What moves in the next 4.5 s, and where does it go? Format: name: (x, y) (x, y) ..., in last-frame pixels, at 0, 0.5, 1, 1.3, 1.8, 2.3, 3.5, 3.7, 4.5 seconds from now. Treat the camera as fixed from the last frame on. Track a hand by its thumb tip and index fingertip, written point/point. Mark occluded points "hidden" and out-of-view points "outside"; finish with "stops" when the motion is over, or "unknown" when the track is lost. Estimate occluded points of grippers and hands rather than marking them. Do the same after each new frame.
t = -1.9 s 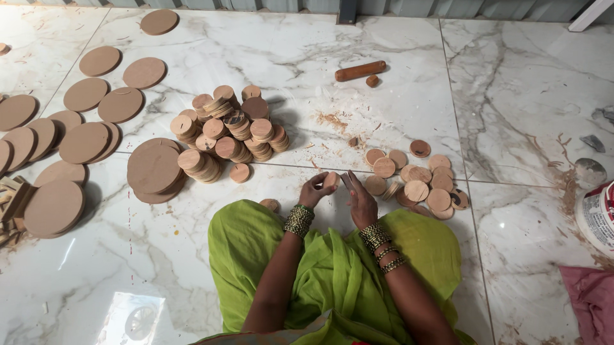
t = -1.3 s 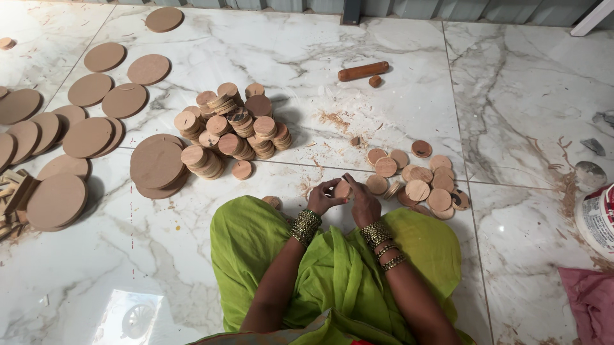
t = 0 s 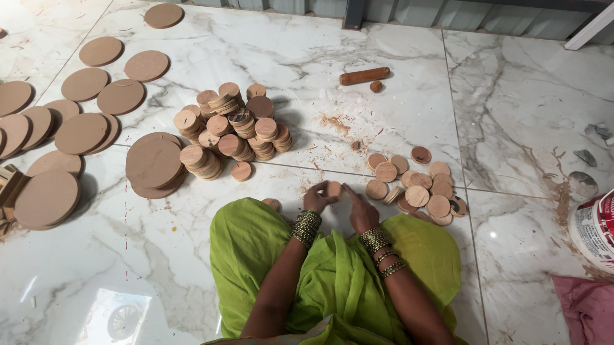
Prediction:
piece of dark sandpaper: (344, 189) (343, 191) (346, 193) (347, 194) (350, 194) (352, 193) (351, 198) (340, 201) (347, 198)
left hand: (346, 198)/(331, 176) (345, 197)/(328, 177) (347, 200)/(332, 178) (350, 201)/(333, 180) (351, 206)/(339, 183) (352, 206)/(341, 180) (352, 193)/(347, 182) (342, 183)/(335, 176) (350, 186)/(341, 173)

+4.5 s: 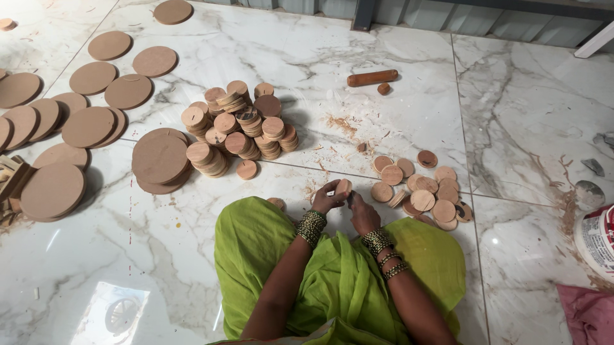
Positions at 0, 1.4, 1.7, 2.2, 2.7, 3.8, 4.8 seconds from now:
small wooden disc: (342, 189) (401, 199) stops
small wooden disc: (276, 204) (276, 204) hidden hidden hidden (336, 190) (337, 197)
piece of dark sandpaper: (350, 199) (346, 203) (346, 204) (348, 220) (348, 225) hidden hidden
left hand: (354, 188)/(345, 174) (344, 180)/(338, 167) (296, 180)/(274, 178) (281, 180)/(258, 188) (314, 183)/(301, 183) (352, 194)/(346, 181) (356, 209)/(350, 185)
right hand: (349, 204)/(351, 193) (347, 210)/(348, 192) (349, 212)/(346, 194) (348, 216)/(357, 219) (346, 219)/(355, 221) (349, 206)/(338, 180) (351, 204)/(341, 180)

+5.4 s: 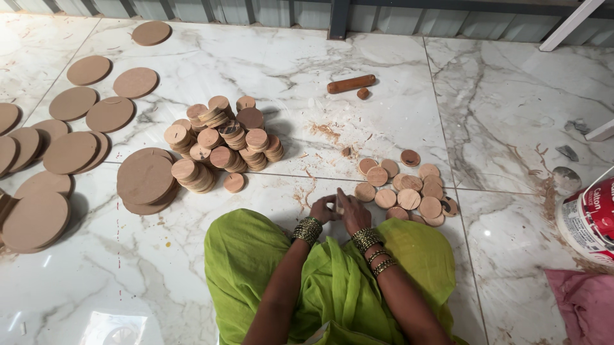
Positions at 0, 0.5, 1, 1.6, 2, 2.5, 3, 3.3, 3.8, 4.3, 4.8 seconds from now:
small wooden disc: (338, 203) (334, 201) (324, 189) (335, 197) (331, 196) (334, 194) (338, 197) (339, 198) (341, 200) stops
piece of dark sandpaper: (340, 199) (337, 200) (337, 195) (352, 197) (338, 198) (337, 194) (348, 193) (355, 193) (359, 195) (357, 195) (353, 199)
left hand: (348, 214)/(343, 190) (346, 213)/(340, 188) (337, 193)/(324, 171) (349, 199)/(338, 184) (347, 203)/(334, 178) (349, 203)/(335, 178) (351, 210)/(339, 179) (348, 212)/(341, 181) (353, 216)/(346, 184) (347, 218)/(344, 187) (336, 205)/(342, 190)
right hand: (343, 208)/(335, 182) (340, 208)/(338, 181) (342, 209)/(339, 183) (349, 195)/(351, 183) (342, 200)/(337, 186) (344, 205)/(342, 179) (345, 208)/(349, 176) (345, 197)/(354, 175) (345, 194)/(346, 188) (344, 195)/(345, 191) (342, 202)/(345, 201)

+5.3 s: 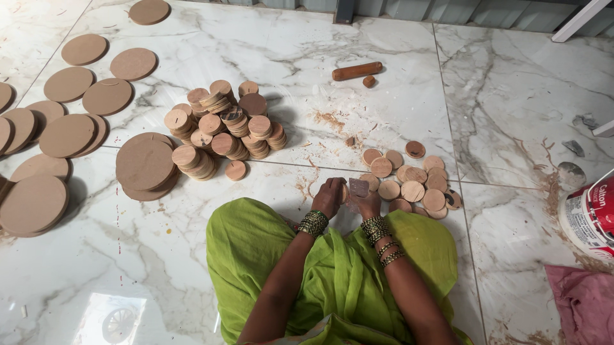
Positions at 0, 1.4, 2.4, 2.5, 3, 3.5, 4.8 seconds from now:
small wooden disc: (344, 193) (346, 195) (332, 185) (336, 187) (346, 190) (324, 179) (402, 145)
piece of dark sandpaper: (359, 188) (360, 187) (348, 187) (349, 187) (346, 192) (343, 197) (338, 207)
left hand: (342, 197)/(345, 179) (340, 199)/(350, 183) (348, 197)/(333, 168) (348, 201)/(337, 172) (355, 202)/(342, 171) (341, 181)/(316, 160) (279, 154)/(265, 118)
right hand: (345, 189)/(347, 185) (346, 186)/(348, 182) (347, 188)/(349, 181) (350, 192)/(351, 181) (351, 194)/(353, 185) (348, 200)/(346, 192) (341, 210)/(341, 206)

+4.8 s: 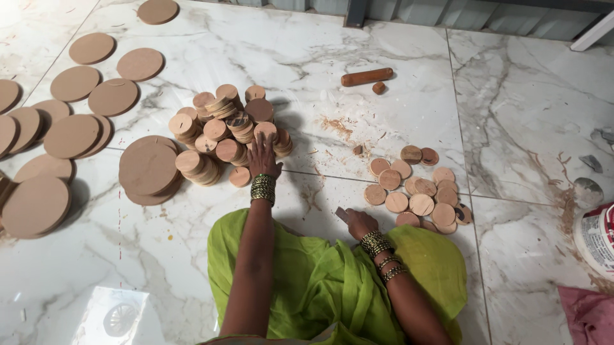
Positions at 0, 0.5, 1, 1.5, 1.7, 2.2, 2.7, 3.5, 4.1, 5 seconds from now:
small wooden disc: (265, 130) (264, 133) (263, 130) (315, 174) (319, 194) (325, 199) (325, 204) (323, 203) (330, 210) (387, 192)
piece of dark sandpaper: (342, 214) (342, 219) (341, 216) (352, 192) (341, 192) (330, 195) (329, 194) (329, 196) (334, 194) hidden
left hand: (284, 159)/(271, 122) (280, 138)/(268, 113) (281, 132)/(262, 110) (297, 155)/(313, 155) (308, 170)/(316, 175) (315, 172)/(327, 177) (313, 174)/(322, 183) (313, 173)/(321, 188) (322, 174)/(327, 184) (357, 176)/(350, 164)
right hand: (346, 217)/(345, 213) (345, 224)/(347, 220) (343, 221)/(345, 212) (348, 193)/(357, 179) (342, 197)/(344, 182) (335, 204)/(329, 185) (339, 204)/(331, 182) (338, 205)/(331, 183) (340, 204)/(334, 181) (337, 214)/(333, 206)

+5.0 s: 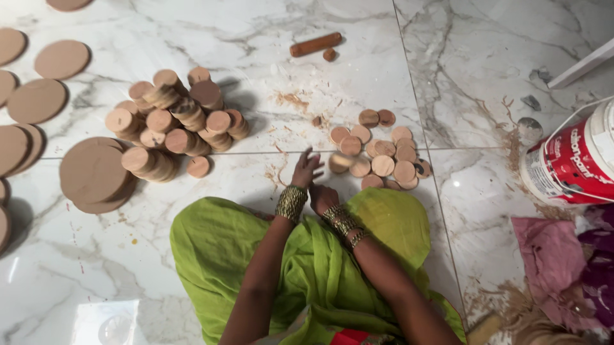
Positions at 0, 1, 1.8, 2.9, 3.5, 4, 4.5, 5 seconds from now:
small wooden disc: (218, 121) (221, 122) (282, 153) (303, 167) (294, 165) (302, 170) (309, 173) (306, 150)
piece of dark sandpaper: hidden (307, 195) (318, 159) (309, 161) (301, 170) (308, 164) (316, 163) (310, 178)
left hand: (322, 148)/(314, 137) (237, 134)/(230, 103) (303, 156)/(283, 130) (318, 174)/(304, 147) (313, 174)/(298, 145) (317, 181)/(307, 149) (321, 181)/(315, 154) (303, 157)/(300, 138)
right hand: (308, 188)/(303, 181) (314, 200)/(306, 192) (320, 167)/(315, 151) (318, 173)/(307, 149) (315, 177)/(298, 157) (317, 172)/(306, 149) (315, 172)/(313, 150) (313, 183)/(309, 172)

